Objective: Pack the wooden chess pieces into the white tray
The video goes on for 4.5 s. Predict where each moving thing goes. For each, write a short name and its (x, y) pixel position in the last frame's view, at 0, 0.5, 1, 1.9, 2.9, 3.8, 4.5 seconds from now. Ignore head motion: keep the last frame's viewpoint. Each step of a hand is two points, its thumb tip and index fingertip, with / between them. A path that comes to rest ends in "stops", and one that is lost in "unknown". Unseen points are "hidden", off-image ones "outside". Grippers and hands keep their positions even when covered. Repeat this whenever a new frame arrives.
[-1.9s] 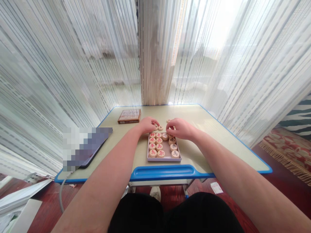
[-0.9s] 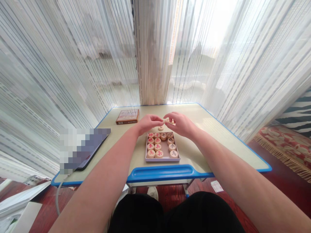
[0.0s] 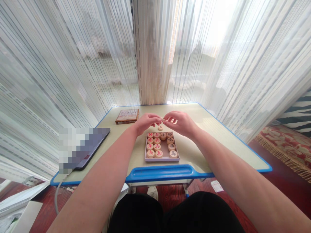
round wooden chess piece: (163, 120) (164, 126) (163, 139) (164, 141) stops
left hand: (161, 121)/(164, 122) (162, 122)/(164, 124) (155, 113)/(160, 117) (157, 117)/(160, 118) (158, 116)/(162, 120) (160, 118)/(162, 122) (160, 118)/(163, 122)
right hand: (164, 121)/(164, 121) (165, 128)/(162, 124) (165, 142)/(161, 138) (164, 144)/(164, 143) (164, 146)/(165, 145) (166, 146)/(164, 144) (166, 143)/(167, 142)

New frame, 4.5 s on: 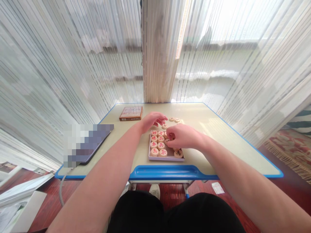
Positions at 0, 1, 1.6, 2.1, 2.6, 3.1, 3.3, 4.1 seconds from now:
left hand: (165, 116)/(167, 120) (166, 118)/(167, 121) (167, 120)/(168, 122) (167, 120)/(168, 123) (161, 117)/(159, 122) (154, 122)/(159, 121) (159, 123)/(160, 121) (160, 122)/(161, 120)
right hand: (170, 142)/(172, 141) (170, 142)/(168, 142) (176, 141)/(170, 143) (176, 140)/(174, 143) (173, 126)/(172, 130) (178, 119)/(175, 117) (176, 119)/(174, 118) (170, 122)/(167, 118)

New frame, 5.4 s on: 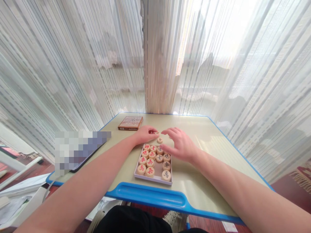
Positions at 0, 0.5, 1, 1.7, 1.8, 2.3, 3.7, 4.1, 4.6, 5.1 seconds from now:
white tray: (155, 164) (155, 163) (155, 154) (156, 151) stops
round wooden chess piece: hidden (176, 139) (176, 139) (176, 139) (176, 139) (176, 138) (156, 143) (155, 145) stops
left hand: (159, 136)/(158, 134) (159, 134)/(157, 133) (159, 132)/(156, 131) (157, 130)/(154, 127) (158, 131)/(155, 128) (157, 130)/(153, 126) (154, 129)/(151, 128) stops
right hand: (163, 142)/(162, 134) (159, 192)/(153, 141) (161, 171)/(156, 136) (180, 134)/(175, 133) (179, 134)/(175, 132) (177, 133)/(176, 132) (158, 144)/(156, 143) (160, 144)/(158, 145) (162, 144)/(159, 142) (159, 146)/(160, 146)

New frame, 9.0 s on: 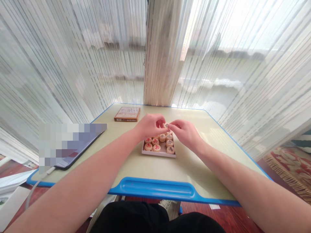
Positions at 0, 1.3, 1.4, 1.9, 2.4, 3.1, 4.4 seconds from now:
round wooden chess piece: (166, 126) (167, 127) (167, 129) (162, 145) stops
left hand: (169, 130)/(164, 126) (165, 130)/(166, 126) (162, 127)/(164, 125) (157, 122)/(160, 123) stops
right hand: (170, 124)/(168, 128) (169, 129)/(169, 126) (169, 131)/(168, 128) (167, 142)/(165, 143) (162, 145)/(161, 146) (162, 144)/(165, 148) (161, 145)/(163, 148)

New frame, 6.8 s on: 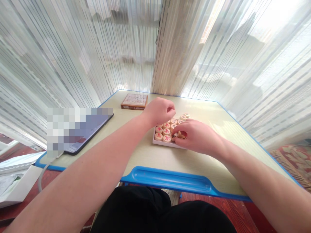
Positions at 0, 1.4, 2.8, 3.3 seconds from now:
right hand: (177, 137)/(173, 136) (179, 134)/(176, 136) (192, 117)/(187, 116) (188, 118)/(186, 117)

